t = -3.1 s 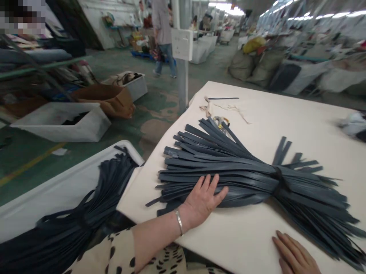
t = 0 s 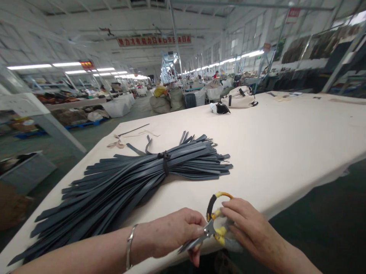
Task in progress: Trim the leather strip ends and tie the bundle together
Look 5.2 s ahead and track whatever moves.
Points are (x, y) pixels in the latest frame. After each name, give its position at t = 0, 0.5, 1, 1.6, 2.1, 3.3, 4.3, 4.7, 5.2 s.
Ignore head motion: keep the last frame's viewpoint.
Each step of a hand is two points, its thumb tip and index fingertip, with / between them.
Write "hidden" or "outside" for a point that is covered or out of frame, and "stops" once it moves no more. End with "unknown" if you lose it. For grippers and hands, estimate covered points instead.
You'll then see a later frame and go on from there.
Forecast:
scissors with wrapped yellow handles: (216, 225) (285, 220) (312, 252) outside outside (288, 260) (284, 256) (298, 258) (302, 273)
bundle of dark leather strips: (152, 169) (156, 161) (154, 170) (159, 183) stops
black fabric tie: (165, 161) (165, 161) (163, 168) (160, 181) (156, 180) stops
left hand: (214, 234)/(205, 244) (204, 159)/(200, 142) (200, 172)/(196, 160) (248, 216)/(245, 218) (246, 209)/(241, 213) (244, 212)/(241, 216) (242, 210)/(240, 216) (241, 207)/(240, 213) (245, 213)/(243, 218)
right hand: (235, 223)/(218, 212) (270, 230)/(269, 204) (290, 252)/(291, 227) outside/(290, 253) outside/(272, 252) (286, 246)/(262, 245) (288, 243)/(260, 242) (306, 259)/(269, 236) (299, 269)/(272, 257)

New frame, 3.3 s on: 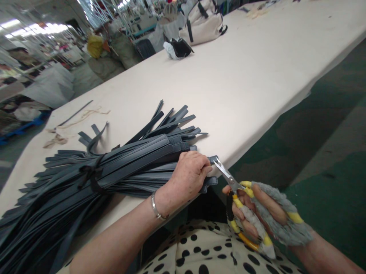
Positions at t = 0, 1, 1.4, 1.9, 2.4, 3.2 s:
scissors with wrapped yellow handles: (247, 201) (243, 198) (255, 197) (259, 202) (248, 201) (241, 187)
bundle of dark leather strips: (100, 175) (98, 174) (97, 175) (96, 175) (96, 175) (92, 176)
right hand: (248, 184)/(228, 190) (250, 180)/(225, 189) (264, 192)/(234, 180) (259, 198)/(238, 193) (251, 202)/(226, 192) (248, 188)/(226, 182)

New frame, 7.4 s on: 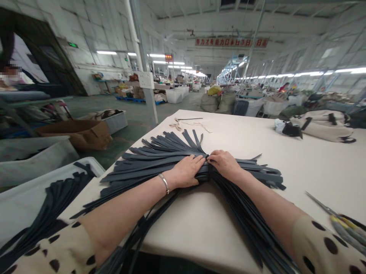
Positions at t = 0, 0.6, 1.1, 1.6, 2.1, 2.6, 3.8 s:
black fabric tie: (206, 161) (213, 166) (215, 164) (213, 165) (214, 167) (203, 168) hidden
right hand: (210, 161)/(207, 158) (216, 171)/(212, 171) (226, 165)/(222, 149) (219, 159)/(215, 158) (220, 154)/(226, 163) (222, 169)/(217, 163) unknown

